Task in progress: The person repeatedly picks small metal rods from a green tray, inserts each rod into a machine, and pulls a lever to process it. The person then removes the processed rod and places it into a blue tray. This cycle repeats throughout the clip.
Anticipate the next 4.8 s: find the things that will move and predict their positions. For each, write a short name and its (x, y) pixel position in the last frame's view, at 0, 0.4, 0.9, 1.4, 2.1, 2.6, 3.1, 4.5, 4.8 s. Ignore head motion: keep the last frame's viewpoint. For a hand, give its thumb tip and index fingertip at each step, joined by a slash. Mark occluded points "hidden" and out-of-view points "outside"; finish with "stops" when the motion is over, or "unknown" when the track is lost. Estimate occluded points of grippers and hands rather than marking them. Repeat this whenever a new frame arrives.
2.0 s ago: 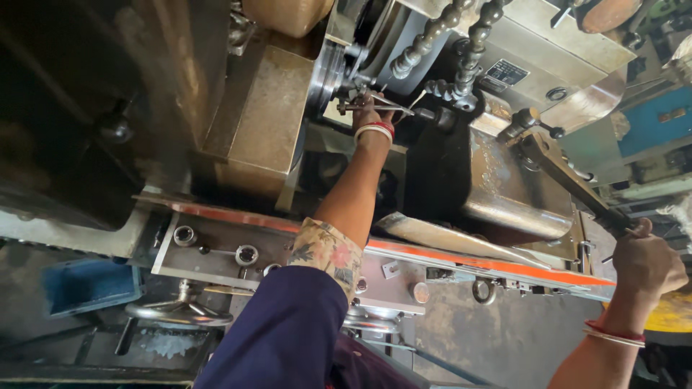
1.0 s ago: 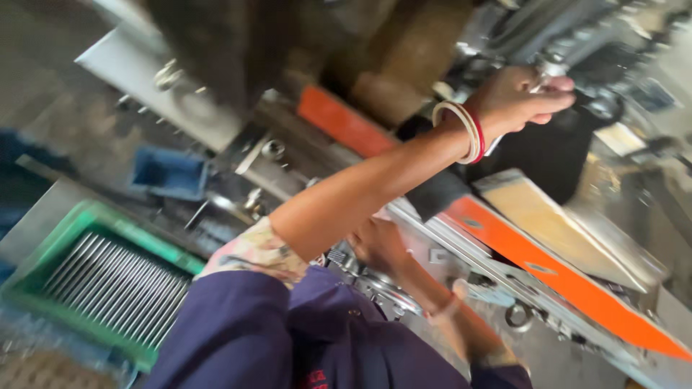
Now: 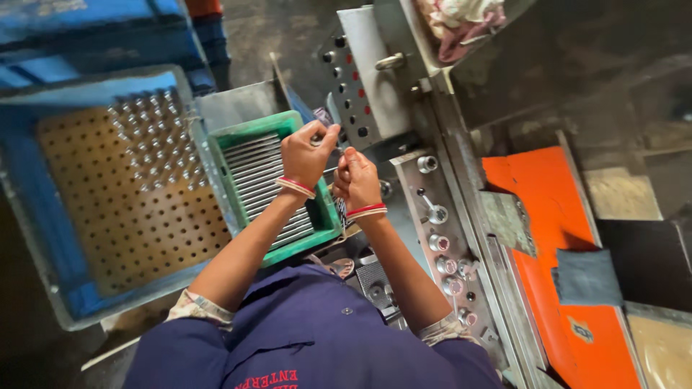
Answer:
small steel rod: (316, 139) (278, 144) (183, 146) (167, 185) (148, 196) (148, 196) (148, 196) hidden hidden
small steel rod: hidden hidden (284, 240) (286, 242) (254, 201) (284, 221) (282, 219) (248, 210) (386, 193)
metal driving dog clamp: (330, 145) (297, 152) (208, 148) (215, 160) (224, 179) (283, 191) (305, 218) (252, 184) (382, 196)
thin metal hex key: hidden hidden hidden hidden (281, 208) (295, 226) (311, 247) hidden hidden
left hand: (335, 128)/(327, 140) (303, 142)/(297, 157) (205, 133)/(208, 146) (195, 186)/(195, 186) (228, 169)/(232, 193) (285, 178)/(292, 185) (312, 209)/(306, 220) (260, 168)/(263, 169) (426, 144)/(424, 146)
right hand: (352, 148)/(345, 166) (305, 167)/(314, 172) (296, 214)/(297, 212) (303, 235)/(295, 234) (281, 215)/(288, 221) (294, 250)/(302, 248) (315, 261)/(318, 255) (399, 359)/(402, 374) outside

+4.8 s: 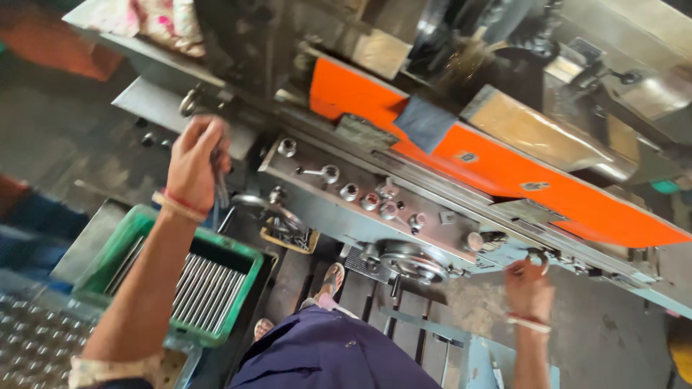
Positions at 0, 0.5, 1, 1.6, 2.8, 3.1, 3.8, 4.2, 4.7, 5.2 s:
long dark machine lever: (625, 135) (644, 129) (636, 133) (634, 136) (636, 134) (634, 136) (636, 139) (637, 139) (640, 145) (631, 141)
small steel rod: hidden hidden hidden hidden hidden hidden (489, 63) (481, 60) (476, 60) (470, 70)
small steel rod: (221, 186) (444, 51) hidden hidden (454, 97) (452, 104) (471, 84) (470, 87) (470, 80) (478, 79)
metal driving dog clamp: (245, 194) outside hidden hidden hidden hidden hidden hidden hidden hidden
left hand: (216, 127)/(220, 129) outside (472, 75)/(469, 80) (468, 99)/(466, 101) (488, 59)/(482, 68) (472, 67)/(470, 73) (474, 38)/(474, 45) (472, 40)/(471, 51) (462, 35)/(470, 49) (455, 38)/(460, 42)
right hand: (513, 267)/(514, 266) outside outside outside outside outside outside outside outside (691, 183)/(686, 214)

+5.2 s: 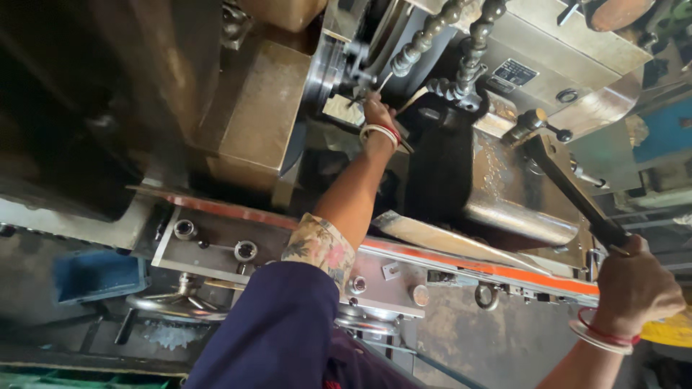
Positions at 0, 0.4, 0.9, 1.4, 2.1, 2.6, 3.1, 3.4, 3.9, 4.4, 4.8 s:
small steel rod: (394, 117) (391, 112) (387, 107) (390, 107) (213, 160) (16, 334) outside outside outside outside outside
small steel rod: (400, 139) (392, 138) (393, 101) (391, 100) (391, 100) (391, 100) hidden hidden hidden hidden hidden
metal driving dog clamp: hidden (360, 112) (364, 90) (357, 82) (357, 82) hidden hidden hidden hidden hidden hidden
metal driving dog clamp: (356, 98) (354, 101) (352, 105) (351, 102) (223, 151) (67, 310) (49, 366) outside outside outside outside
thin metal hex key: hidden (623, 257) (625, 261) (621, 265) (323, 289) (78, 308) outside outside outside outside outside
left hand: (371, 79)/(378, 83) (374, 96)/(379, 96) (367, 82)/(366, 83) (363, 79)/(366, 80) (246, 163)/(215, 132) (30, 301)/(53, 317) (26, 352)/(42, 368) outside outside outside outside
right hand: (636, 248)/(631, 276) (659, 223)/(649, 237) (664, 226)/(648, 246) (632, 243)/(679, 241) (225, 258)/(222, 231) (86, 305)/(98, 320) outside/(43, 380) outside outside outside outside

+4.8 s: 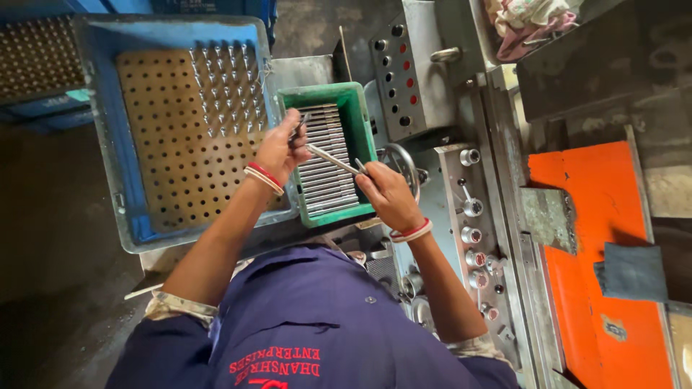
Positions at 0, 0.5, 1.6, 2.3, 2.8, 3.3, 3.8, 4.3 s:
small steel rod: (333, 160) (356, 186) (364, 171) (283, 166) (455, 137) outside hidden hidden
metal driving dog clamp: (299, 124) (355, 145) (384, 176) (285, 139) (465, 170) outside hidden hidden
thin metal hex key: (360, 165) (369, 192) hidden hidden hidden hidden hidden hidden
left hand: (292, 111)/(301, 133) (353, 130)/(356, 142) (394, 172)/(377, 188) (291, 123)/(294, 124) (503, 104)/(501, 111) outside (685, 275)/(678, 273) (640, 288)/(635, 285)
right hand: (358, 176)/(368, 181) (356, 207)/(369, 198) (377, 217)/(378, 240) (424, 311)/(417, 321) outside outside outside outside

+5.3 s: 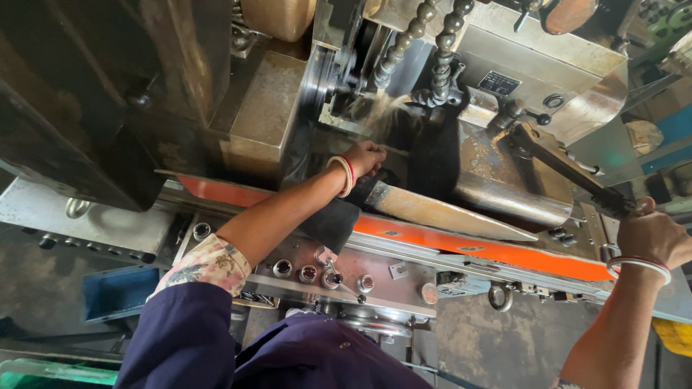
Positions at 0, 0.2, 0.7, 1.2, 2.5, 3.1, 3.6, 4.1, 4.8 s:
long dark machine lever: (569, 170) (569, 168) (569, 168) (571, 171) (575, 177) (581, 171) (585, 172) (577, 169) hidden
small steel rod: hidden hidden hidden (404, 107) (393, 106) (387, 128) (378, 112) (382, 108) (302, 129)
small steel rod: hidden hidden hidden (393, 142) (386, 139) (391, 139) (380, 102) stops
metal driving dog clamp: hidden hidden hidden hidden (357, 95) (351, 104) (347, 111) (347, 112) (297, 125)
metal driving dog clamp: hidden hidden hidden hidden hidden (360, 113) (355, 94) (349, 87) (349, 87)
left hand: (386, 155)/(385, 155) (386, 155)/(385, 155) (392, 129)/(387, 126) (391, 87)/(395, 99) (368, 85)/(374, 99) (369, 112)/(379, 106) (364, 92)/(361, 91) (360, 91)/(360, 89) (325, 133)/(289, 110)
right hand: (650, 205)/(646, 234) (653, 203)/(647, 233) (655, 196)/(651, 232) (653, 199)/(653, 233) (659, 212)/(659, 245) (661, 205)/(651, 222) (665, 204)/(657, 227) (631, 213)/(668, 213) (241, 251)/(242, 227)

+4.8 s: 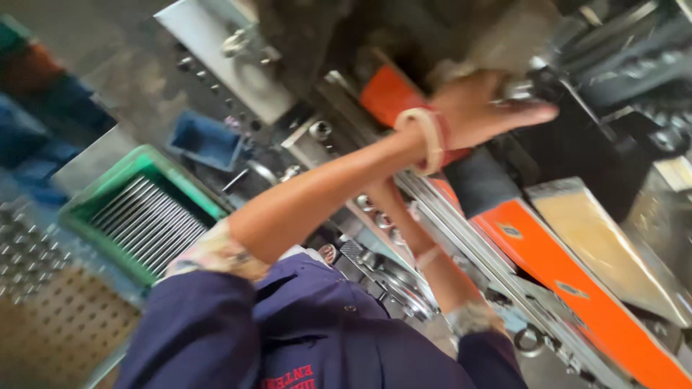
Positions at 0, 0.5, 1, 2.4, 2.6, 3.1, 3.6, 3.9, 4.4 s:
small steel rod: (519, 94) (191, 153) (144, 175) hidden (36, 278) (36, 278) (36, 278) (36, 278) hidden
small steel rod: hidden hidden hidden (146, 243) (97, 256) (145, 253) (138, 253) (150, 254) (135, 279)
metal driving dog clamp: (523, 89) (212, 158) (163, 174) (29, 275) (72, 259) (129, 236) (162, 241) (180, 254) (156, 267)
thin metal hex key: hidden hidden (171, 177) (117, 236) (128, 243) (158, 264) (188, 270) (173, 282) (172, 301)
left hand: (553, 113)/(521, 69) (206, 134)/(210, 157) (155, 158)/(163, 176) (7, 275)/(19, 283) (47, 241)/(78, 255) (121, 221)/(133, 224) (159, 235)/(164, 246) (172, 242)/(183, 255) (162, 264)/(163, 285)
right hand: (351, 168)/(363, 148) (258, 159)/(261, 168) (180, 173)/(187, 195) (130, 257)/(119, 242) (118, 266)/(130, 257) (165, 275)/(173, 272) (195, 279)/(196, 272) (188, 287)/(177, 279) (168, 321)/(211, 323)

